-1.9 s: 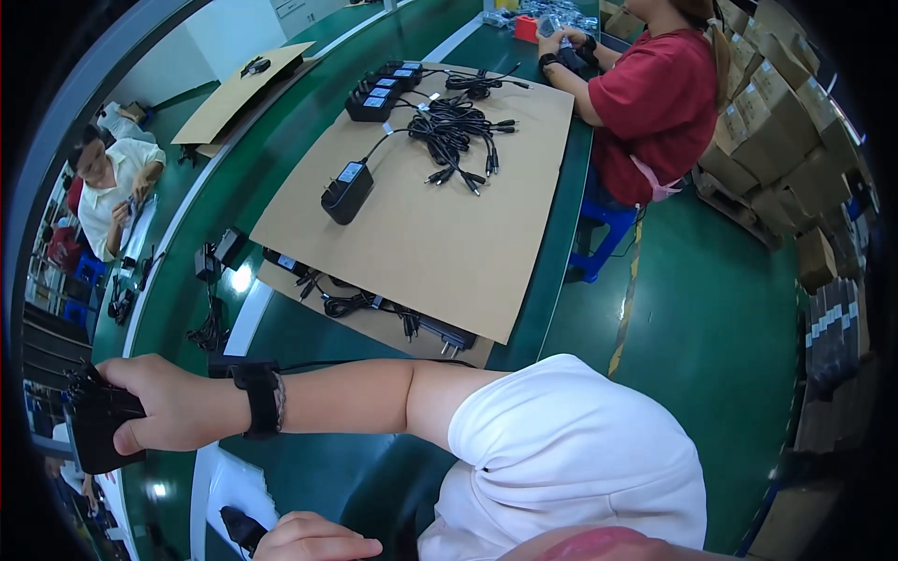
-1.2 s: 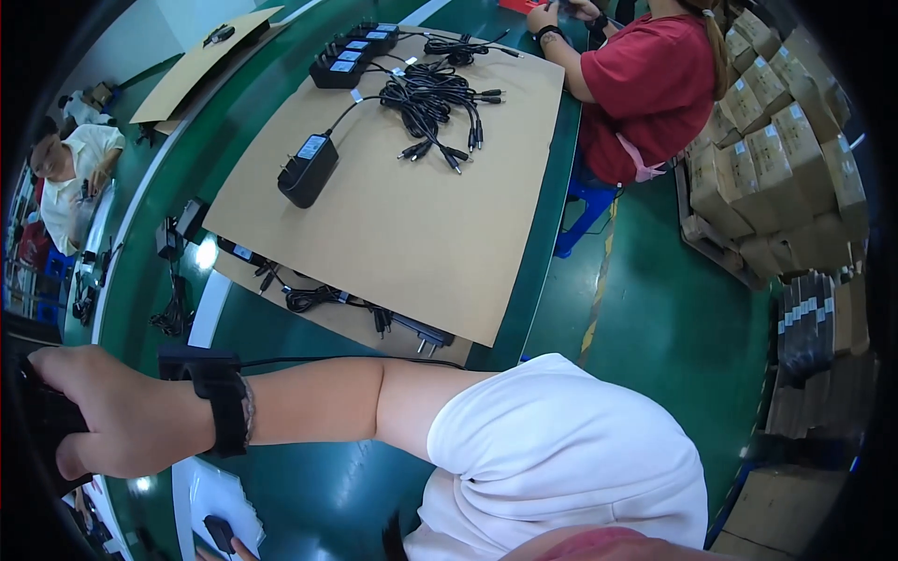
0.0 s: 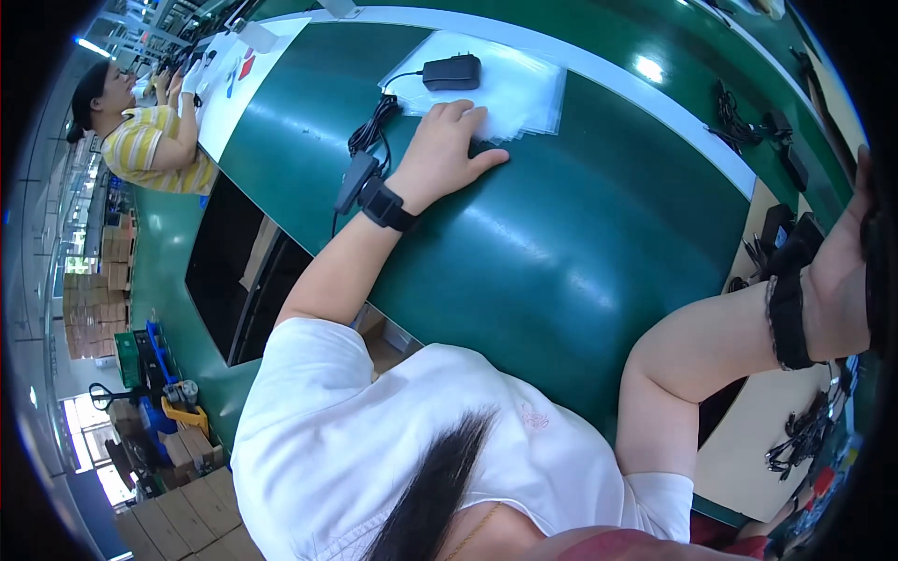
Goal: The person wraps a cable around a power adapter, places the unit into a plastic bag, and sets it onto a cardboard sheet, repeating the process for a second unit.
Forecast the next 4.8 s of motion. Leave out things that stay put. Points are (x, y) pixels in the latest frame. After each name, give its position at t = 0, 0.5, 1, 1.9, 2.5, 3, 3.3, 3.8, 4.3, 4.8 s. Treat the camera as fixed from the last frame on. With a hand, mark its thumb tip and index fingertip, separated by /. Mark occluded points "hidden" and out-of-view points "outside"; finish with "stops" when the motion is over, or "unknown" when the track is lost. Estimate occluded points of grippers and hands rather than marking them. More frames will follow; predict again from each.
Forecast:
black power adapter with cable: hidden hidden (854, 188) (645, 76) (573, 106) (610, 109) (613, 110) (617, 66) (559, 55) (567, 21)
clear plastic bag: hidden hidden (503, 100) (574, 118) (523, 112) (565, 31) (570, 27) (581, 20) (538, 32) (583, 46)
left hand: (502, 152)/(484, 114) (511, 105)/(495, 106) (496, 84)/(487, 91) (615, 155)/(574, 137) (549, 56)/(542, 63) (594, 91)/(576, 88) (574, 102)/(557, 93) (586, 121)/(564, 115) (606, 116)/(605, 113) (566, 57)/outside

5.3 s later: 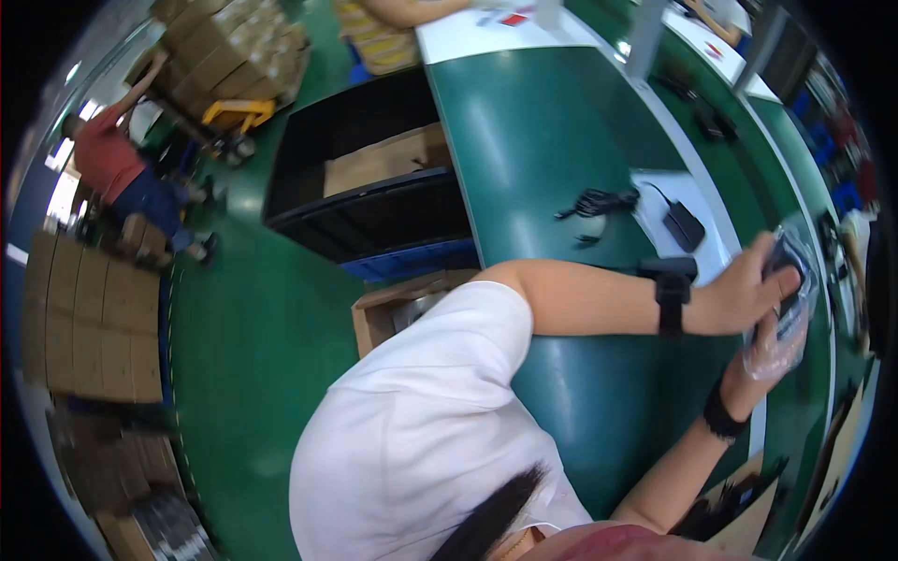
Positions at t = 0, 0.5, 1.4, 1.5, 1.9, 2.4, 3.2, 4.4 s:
black power adapter with cable: (789, 278) (718, 218) (705, 217) (700, 200) (719, 245) (701, 265) (710, 278) (696, 277)
clear plastic bag: (784, 295) (723, 242) (736, 225) (735, 212) (763, 268) (746, 283) (737, 279) (699, 274)
left hand: (795, 276)/(784, 250) (781, 280)/(786, 267) (771, 303)/(781, 276) (771, 303)/(783, 274) (768, 361)/(789, 317) (764, 354)/(766, 344) (763, 360)/(766, 347) (749, 241)/(744, 213)
right hand: (774, 302)/(790, 281) (756, 284)/(781, 258) (806, 352)/(806, 332) (807, 375)/(811, 331) (806, 366)/(797, 335) (766, 370)/(771, 362) (786, 379)/(784, 350) (763, 307)/(757, 269)

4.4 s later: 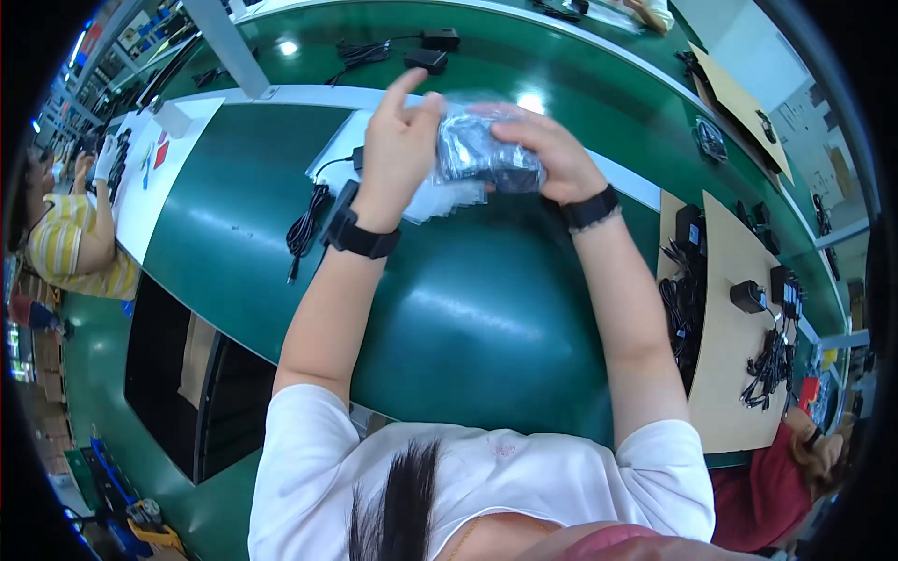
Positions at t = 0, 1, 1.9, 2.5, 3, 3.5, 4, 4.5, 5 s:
black power adapter with cable: (488, 150) (710, 169) stops
clear plastic bag: (488, 146) (710, 169) stops
black power adapter with cable: (425, 59) (471, 65) (662, 3) (368, 67) (480, 127) (436, 127) (418, 127) (316, 119) (201, 137)
black power adapter with cable: (441, 39) (441, 39) (441, 39) (441, 39) (441, 39) (441, 39) (441, 39) (595, 121) (671, 190)
left hand: (428, 95)/(413, 81) (232, 411)/(243, 417) (284, 288)/(299, 314) (376, 60)/(401, 32) (526, 141)/(499, 99) (502, 130)/(489, 98) (473, 131)/(474, 92) (384, 98)/(373, 41) (236, 102)/(238, 49)
right hand: (502, 118)/(474, 100) (467, 66)/(470, 48) outside (482, 167)/(468, 113) (550, 107)/(535, 85) (513, 121)/(504, 89) (481, 134)/(494, 63) (589, 123)/(608, 105) (845, 151)/(828, 149)

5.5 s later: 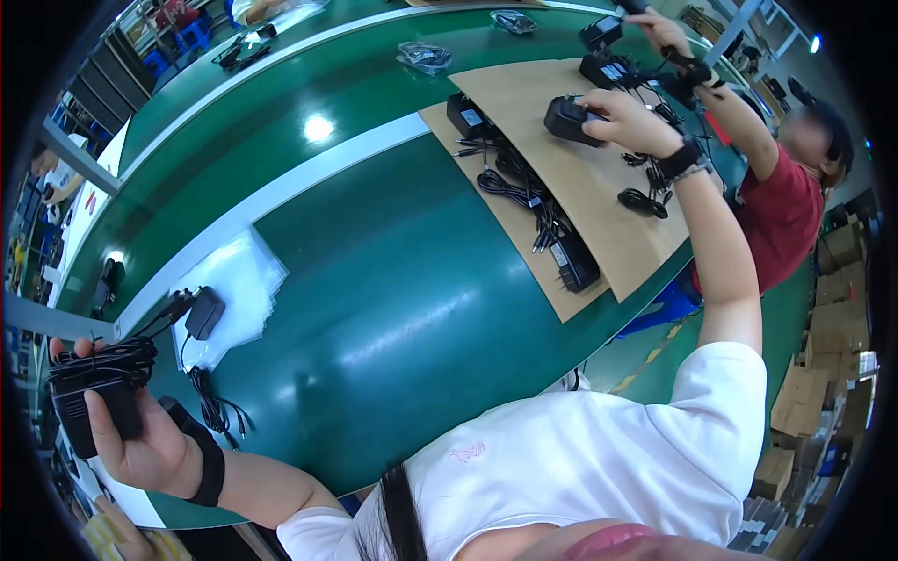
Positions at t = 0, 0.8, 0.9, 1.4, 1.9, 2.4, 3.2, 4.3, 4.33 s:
black power adapter with cable: (98, 407) (109, 393) (111, 391) (132, 372) (138, 378) (136, 382) (134, 389) (150, 401) (152, 394)
black power adapter with cable: (572, 121) (562, 114) (562, 114) (562, 114) (562, 114) (562, 114) (562, 114) (554, 117) (555, 116)
left hand: (88, 397)/(65, 351) (100, 383)/(77, 337) (105, 378)/(80, 332) (128, 362)/(106, 317) (133, 373)/(110, 322) unknown
right hand: (593, 130)/(583, 114) (585, 73)/(580, 53) (601, 67)/(591, 44) (585, 76)/(595, 73) (558, 63)/(567, 63) (578, 79)/(588, 60) (566, 84)/(566, 69) (564, 117)/(566, 93) (563, 129)/(561, 96)

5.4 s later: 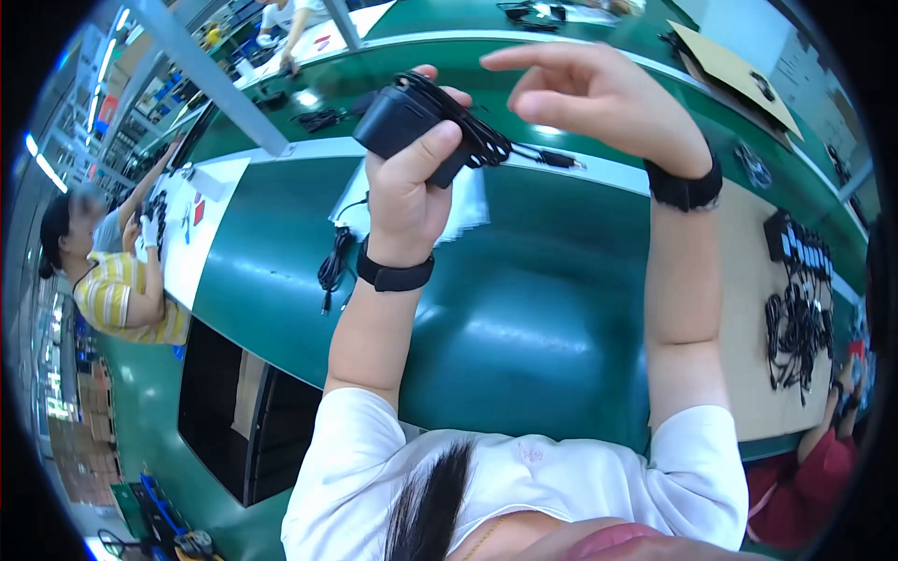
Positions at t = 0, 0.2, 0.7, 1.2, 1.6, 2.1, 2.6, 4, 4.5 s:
black power adapter with cable: (414, 130) (328, 133) (427, 145) (437, 145) (436, 132) (595, 96) (571, 32) (508, 93) (486, 144)
clear plastic bag: hidden hidden hidden hidden hidden hidden (430, 194) (447, 181) (452, 196)
left hand: (452, 125)/(430, 71) (360, 111)/(313, 81) (450, 157)/(441, 95) (464, 158)/(454, 101) (455, 137)/(460, 91) (427, 220)/(419, 222) (411, 190)/(399, 193) (478, 167)/(435, 175) (447, 151)/(441, 164)
right hand: (521, 107)/(493, 66) (490, 123)/(476, 110) (487, 110)/(461, 114) (477, 137)/(450, 136) (458, 154)/(469, 101) (614, 42)/(599, 28) (594, 48)/(596, 24) (536, 83)/(506, 93) (489, 150)/(498, 121)

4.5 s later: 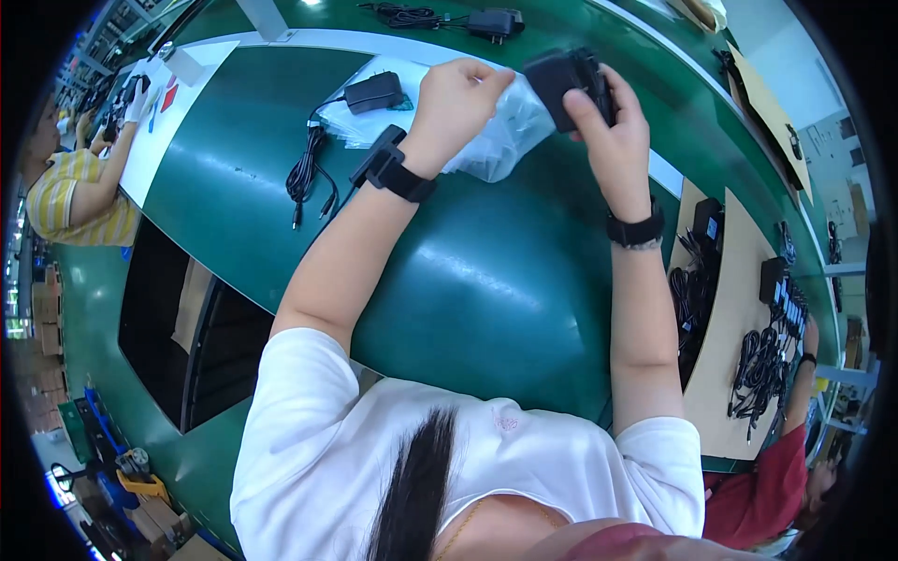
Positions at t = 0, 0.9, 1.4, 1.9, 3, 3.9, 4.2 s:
black power adapter with cable: (565, 88) (499, 81) (517, 21) (491, 55) (467, 51) (492, 60) (458, 43)
clear plastic bag: (502, 129) (472, 45) (530, 12) (495, 50) (483, 54) (535, 45) (499, 21)
left hand: (516, 78)/(499, 89) (578, 106)/(566, 105) (587, 114)/(571, 99) (473, 19)/(499, 33) (492, 55)/(500, 47) (509, 66)/(509, 47) (479, 53)/(476, 29)
right hand: (572, 96)/(584, 70) (531, 108)/(549, 72) (530, 47)/(580, 8) (506, 66)/(516, 39) (523, 68)/(514, 28) (636, 40)/(620, 42) (581, 47)/(510, 21)

